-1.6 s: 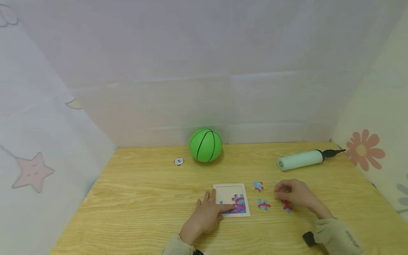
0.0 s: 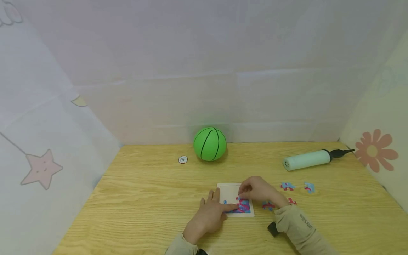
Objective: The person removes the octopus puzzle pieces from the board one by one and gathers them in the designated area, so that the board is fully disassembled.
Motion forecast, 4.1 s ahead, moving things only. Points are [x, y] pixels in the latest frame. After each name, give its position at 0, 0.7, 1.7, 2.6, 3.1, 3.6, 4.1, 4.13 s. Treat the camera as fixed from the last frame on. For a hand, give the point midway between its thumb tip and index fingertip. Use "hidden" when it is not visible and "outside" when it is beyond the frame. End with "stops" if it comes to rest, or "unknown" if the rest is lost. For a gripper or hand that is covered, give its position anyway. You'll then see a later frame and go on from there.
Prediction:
pink and blue puzzle edge piece: [244, 200] [244, 200] [271, 185] [317, 207] stops
right hand: [235, 196] [236, 195] [265, 182] [306, 201] [306, 203] [298, 196] [257, 193] [254, 193]

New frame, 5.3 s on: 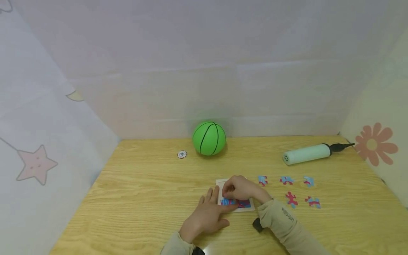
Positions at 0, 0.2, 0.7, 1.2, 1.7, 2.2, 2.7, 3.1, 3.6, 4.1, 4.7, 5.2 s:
mostly blue puzzle corner piece: [226, 202] [226, 202] [232, 193] [255, 197] [271, 212] [274, 223] stops
left hand: [229, 214] [229, 214] [229, 215] [228, 215] [228, 214] [228, 214] [232, 215] [237, 217] [238, 216] unknown
right hand: [219, 196] [219, 197] [227, 187] [249, 190] [263, 204] [264, 214] [258, 208] [237, 197] [228, 200] stops

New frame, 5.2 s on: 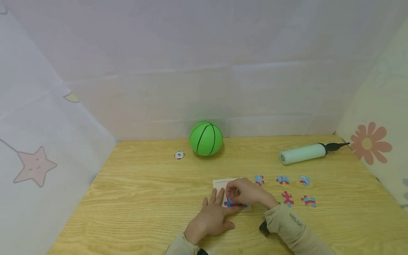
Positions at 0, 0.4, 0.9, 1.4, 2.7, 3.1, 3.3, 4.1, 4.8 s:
purple and blue puzzle edge piece: [229, 203] [238, 197] [262, 201] [283, 213] [291, 219] stops
magenta and blue puzzle corner piece: [245, 205] [245, 205] [245, 205] [245, 205] [245, 205] [245, 205] [241, 202] [240, 200] [263, 196]
right hand: [226, 199] [233, 194] [256, 197] [276, 208] [245, 197] [235, 195] [236, 197] [236, 194] [261, 191]

